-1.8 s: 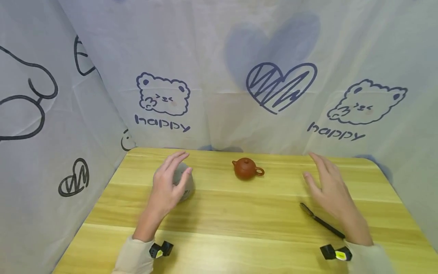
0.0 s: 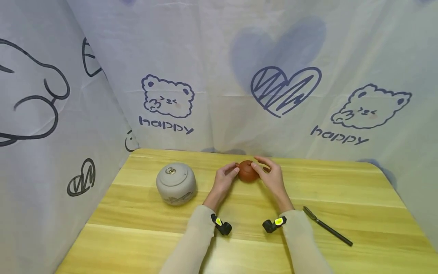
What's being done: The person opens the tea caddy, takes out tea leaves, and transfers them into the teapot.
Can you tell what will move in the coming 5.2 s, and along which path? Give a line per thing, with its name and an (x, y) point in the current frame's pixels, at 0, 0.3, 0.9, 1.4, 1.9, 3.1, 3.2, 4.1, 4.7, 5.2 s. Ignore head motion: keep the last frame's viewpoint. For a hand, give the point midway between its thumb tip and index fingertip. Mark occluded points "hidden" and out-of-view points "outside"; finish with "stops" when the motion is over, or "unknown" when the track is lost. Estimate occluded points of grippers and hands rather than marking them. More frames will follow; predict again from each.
red clay teapot: (248, 173) (247, 172) (245, 177) (242, 186) (240, 193) stops
red clay teapot lid: (248, 165) (247, 165) (245, 170) (243, 178) (241, 184) (243, 187) (244, 187) (255, 207) (258, 212) (257, 212)
left hand: (235, 164) (237, 164) (234, 168) (232, 176) (229, 183) stops
right hand: (250, 159) (248, 161) (244, 165) (242, 173) (239, 180) (243, 180) (244, 181) (253, 198) (253, 204) (252, 205)

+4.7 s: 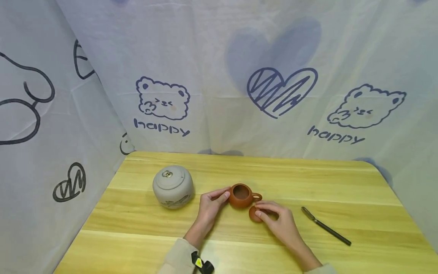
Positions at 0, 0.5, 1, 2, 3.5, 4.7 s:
left hand: (228, 187) (228, 187) (228, 187) (216, 178) (167, 171) (168, 172)
right hand: (251, 206) (251, 207) (252, 206) (247, 191) (197, 179) (186, 182)

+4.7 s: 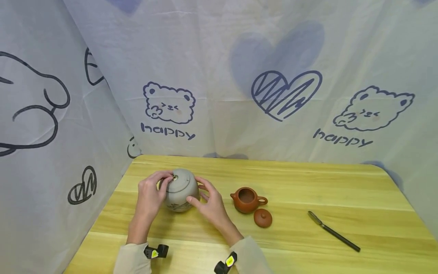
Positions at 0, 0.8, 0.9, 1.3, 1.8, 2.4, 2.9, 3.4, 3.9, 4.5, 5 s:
grey tea caddy lid: (177, 180) (173, 178) (171, 177) (161, 177) (149, 180) (145, 185) (144, 193) (145, 195) (145, 195) (140, 196) (140, 196)
left hand: (173, 175) (167, 170) (165, 169) (156, 168) (143, 171) (140, 176) (140, 182) (142, 185) (140, 185) (141, 185) (148, 178)

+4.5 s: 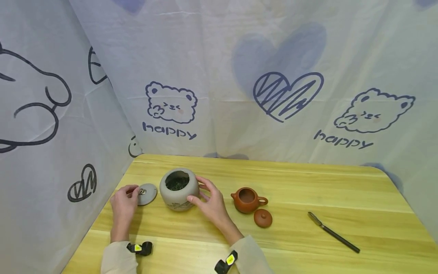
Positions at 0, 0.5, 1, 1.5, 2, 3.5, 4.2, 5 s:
dark tea scoop: (333, 233) (333, 233) (333, 233) (333, 233) (333, 233) (334, 234) (332, 227) (320, 209)
left hand: (142, 184) (149, 177) (166, 175) (172, 180) stops
right hand: (192, 184) (196, 182) (205, 187) (226, 194) (260, 201) (331, 231) (330, 224) (321, 201)

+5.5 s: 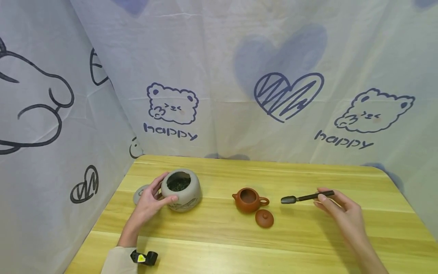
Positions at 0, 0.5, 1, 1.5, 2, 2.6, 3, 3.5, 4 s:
dark tea scoop: (307, 197) (295, 185) (278, 179) (260, 177) (241, 176) (219, 169) (206, 168) (193, 171) (190, 173)
right hand: (312, 189) (300, 178) (285, 172) (267, 171) (250, 168) (228, 162) (215, 161) (201, 162) (193, 165)

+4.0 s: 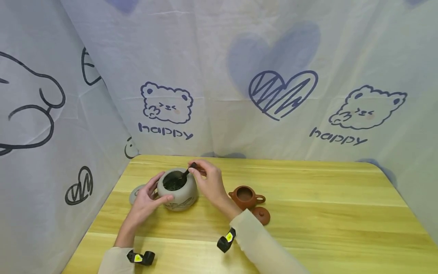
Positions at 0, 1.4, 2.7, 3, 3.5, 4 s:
right hand: (189, 165) (186, 172) (190, 171) (192, 170) (197, 167) (202, 165)

